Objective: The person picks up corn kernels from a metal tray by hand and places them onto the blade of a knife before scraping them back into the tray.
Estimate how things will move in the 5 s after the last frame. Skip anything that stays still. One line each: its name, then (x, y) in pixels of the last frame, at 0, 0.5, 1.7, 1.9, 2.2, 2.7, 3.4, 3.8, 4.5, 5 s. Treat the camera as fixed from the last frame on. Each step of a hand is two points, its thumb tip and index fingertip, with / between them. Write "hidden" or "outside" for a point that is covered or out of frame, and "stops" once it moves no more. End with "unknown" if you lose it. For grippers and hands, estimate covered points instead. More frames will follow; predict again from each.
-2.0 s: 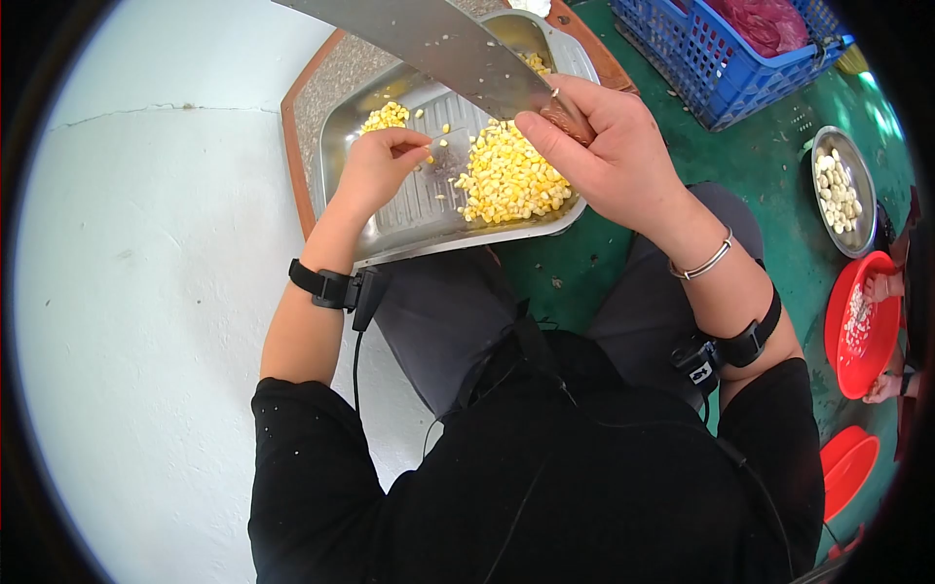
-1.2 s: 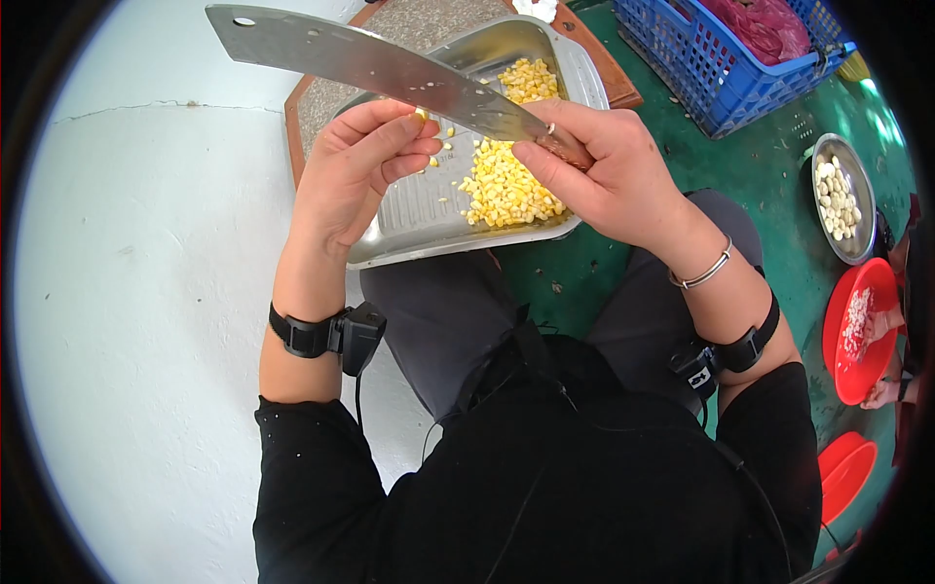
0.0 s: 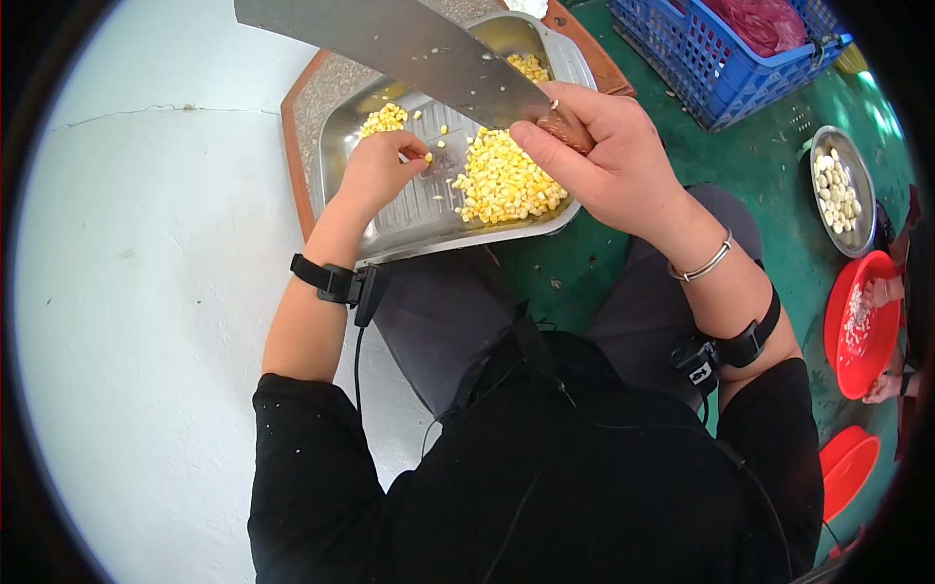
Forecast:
steel cleaver with wooden handle: (424, 53) (421, 60) (394, 77) (393, 89) (412, 55) (399, 66) (390, 90) (388, 99) (382, 108) (400, 94)
yellow corn kernel: (428, 158) (432, 157) (439, 127) (463, 139) hidden hidden hidden hidden hidden hidden
yellow corn kernel: hidden hidden hidden hidden hidden (429, 162) (420, 127) (428, 136) (403, 134) (398, 123)
left hand: (422, 164)/(422, 154) (430, 161)/(429, 152) (423, 130)/(429, 117) (453, 145)/(458, 132) (416, 147)/(414, 141) (426, 173)/(419, 169) (413, 130)/(415, 129) (425, 138)/(429, 126) (394, 139)/(399, 127) (385, 138)/(393, 126)
right hand: (528, 135)/(548, 135) (526, 140)/(525, 126) (518, 152)/(509, 120) (516, 156)/(507, 126) (526, 143)/(516, 113) (515, 144)/(514, 118) (516, 157)/(505, 128) (515, 161)/(505, 134) (520, 160)/(499, 133) (524, 152)/(509, 126)

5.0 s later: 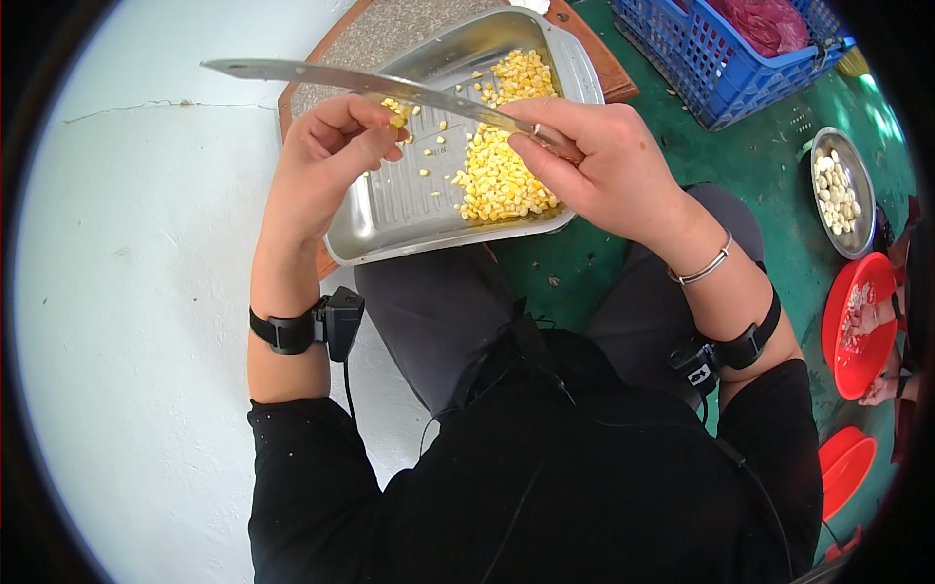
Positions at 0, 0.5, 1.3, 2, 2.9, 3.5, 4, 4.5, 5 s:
steel cleaver with wooden handle: (400, 91) (411, 65) (412, 63) (410, 67) (412, 68) (387, 92) (384, 91) (375, 89) (379, 101)
yellow corn kernel: hidden hidden hidden hidden (413, 109) (401, 114) (425, 124) (448, 130) (450, 136)
left hand: (384, 134)/(393, 122) (419, 178)/(417, 169) (448, 151)/(453, 139) (425, 124)/(435, 118) (410, 123)/(409, 119) (387, 117)/(398, 100) (407, 122)/(413, 114) (437, 134)/(445, 119) (436, 140)/(444, 122)
right hand: (526, 150)/(511, 124) (530, 137)/(523, 110) (529, 137)/(521, 110) (527, 136)/(520, 112) (527, 138)/(519, 112) (524, 155)/(505, 125) stops

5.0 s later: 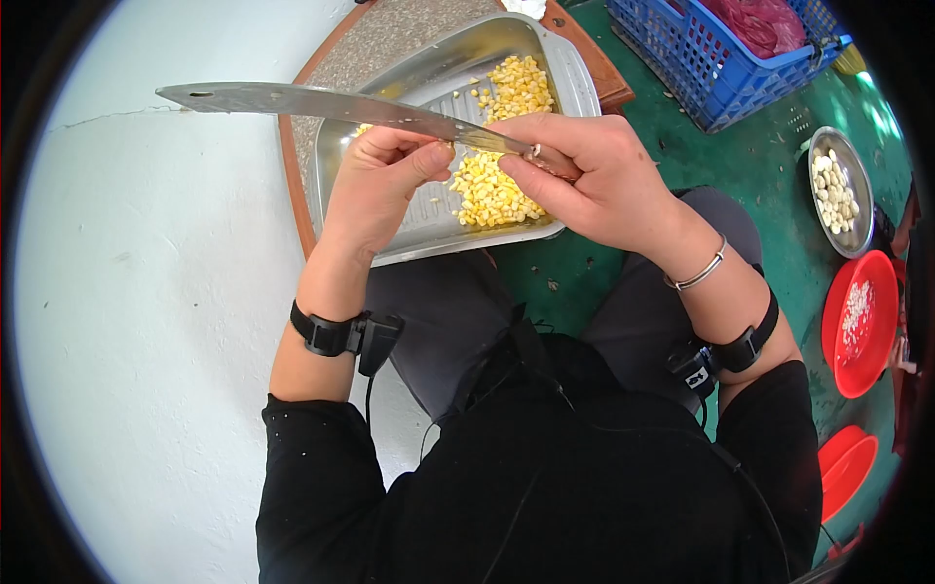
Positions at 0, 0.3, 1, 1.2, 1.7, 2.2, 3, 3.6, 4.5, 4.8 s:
steel cleaver with wooden handle: (375, 111) (378, 109) (403, 67) (397, 74) (380, 98) (373, 109) (413, 49) (412, 55) (407, 64) (388, 86)
yellow corn kernel: (447, 145) (473, 153) hidden hidden hidden hidden hidden hidden hidden hidden
yellow corn kernel: hidden hidden (451, 144) (434, 124) (424, 130) (432, 138) hidden hidden hidden hidden
yellow corn kernel: hidden hidden hidden hidden hidden hidden hidden hidden (424, 147) (419, 127)
left hand: (433, 148)/(441, 130) (469, 158)/(476, 137) (441, 153)/(441, 145) (429, 135)/(433, 125) (406, 133)/(419, 113) (423, 145)/(430, 125) (444, 162)/(451, 154) (387, 155)/(383, 138) (421, 160)/(422, 151) (404, 131)/(417, 123)
right hand: (519, 168)/(498, 137) (518, 168)/(499, 138) (526, 146)/(516, 123) (522, 150)/(512, 130) (520, 163)/(500, 130) (519, 169)/(498, 138) (529, 145)/(519, 116) (528, 139)/(515, 111) (526, 148)/(517, 118) (516, 158)/(508, 128)

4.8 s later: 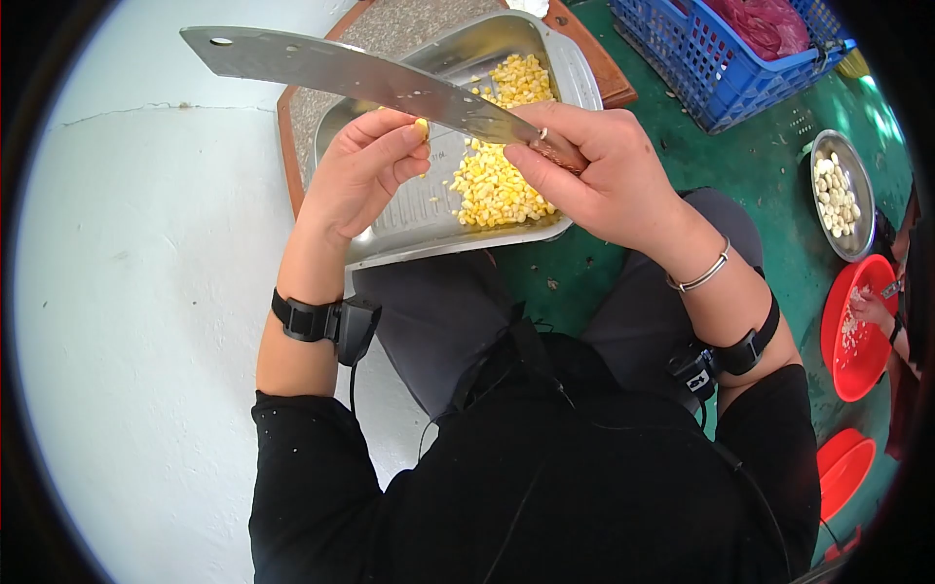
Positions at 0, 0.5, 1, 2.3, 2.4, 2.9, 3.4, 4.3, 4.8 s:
steel cleaver with wooden handle: (392, 85) (387, 94) (384, 97) (395, 80) (404, 67) (451, 50) (449, 47) (405, 68) (397, 69)
yellow corn kernel: (422, 126) (420, 126) (419, 129) (445, 135) (446, 134) (458, 150) hidden hidden hidden
left hand: (408, 130)/(420, 122) (403, 128)/(418, 118) (399, 130)/(417, 117) (445, 138)/(456, 130) (448, 135)/(461, 126) (463, 156)/(474, 143) (415, 130)/(418, 119) (396, 108)/(414, 104) (389, 113)/(404, 102)
right hand: (521, 159)/(512, 128) (523, 161)/(505, 128) (526, 161)/(506, 130) (523, 164)/(512, 135) (521, 162)/(513, 136) (528, 136)/(549, 137) (530, 135)/(533, 117) (521, 150)/(517, 119) (523, 152)/(515, 122)

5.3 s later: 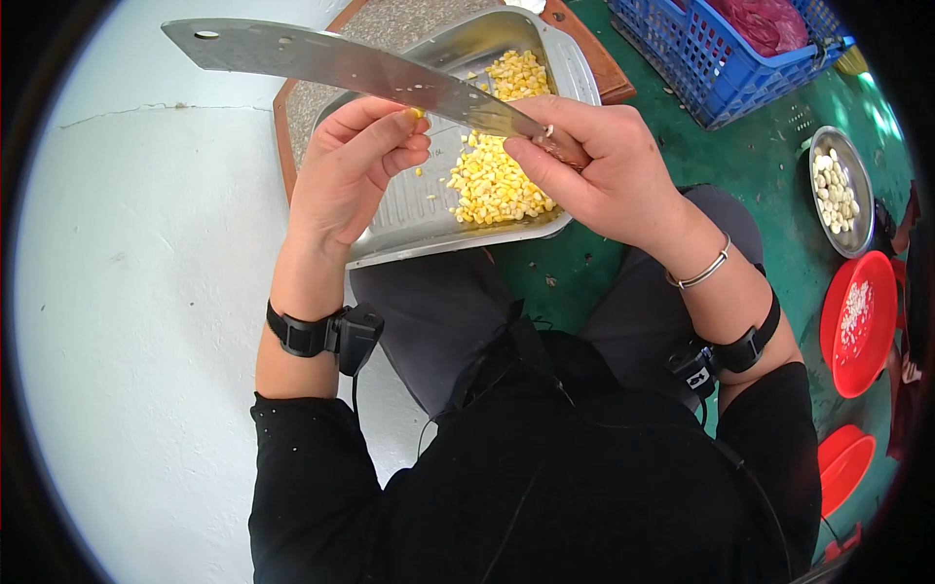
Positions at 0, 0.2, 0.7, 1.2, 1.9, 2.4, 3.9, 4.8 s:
steel cleaver with wooden handle: (383, 74) (382, 76) (384, 65) (410, 47) (392, 69) (396, 67) (409, 50) (393, 73)
yellow corn kernel: (416, 112) (432, 125) hidden hidden hidden hidden hidden hidden
yellow corn kernel: hidden hidden hidden (415, 152) (418, 112) (420, 111) hidden hidden
left hand: (394, 118)/(406, 110) (408, 125)/(421, 118) (457, 160)/(463, 154) (415, 156)/(412, 144) (396, 115)/(415, 106) (399, 115)/(417, 107) (411, 126)/(416, 117) (406, 125)/(419, 113)

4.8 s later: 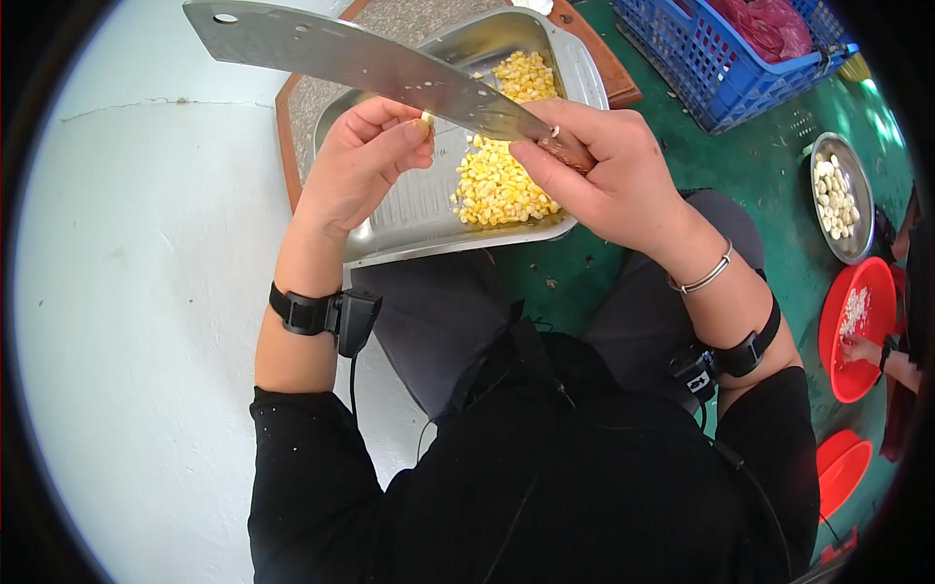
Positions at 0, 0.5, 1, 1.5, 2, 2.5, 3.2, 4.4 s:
steel cleaver with wooden handle: (399, 74) (402, 73) (401, 74) (399, 83) (395, 90) (396, 88) (469, 38) (452, 41)
yellow corn kernel: (427, 120) (430, 122) (428, 122) (349, 105) (356, 117) (398, 127) hidden hidden
left hand: (411, 127)/(424, 115) (414, 127)/(423, 113) (415, 130)/(422, 118) (337, 113)/(344, 99) (345, 122)/(348, 107) (401, 136)/(402, 119) (392, 144)/(391, 133) (405, 145)/(409, 130)
right hand: (526, 154)/(516, 125) (524, 153)/(519, 127) (526, 155)/(516, 126) (524, 158)/(516, 131) (525, 162)/(514, 140) (520, 165)/(512, 141) (541, 126)/(546, 117) (536, 128)/(549, 128)

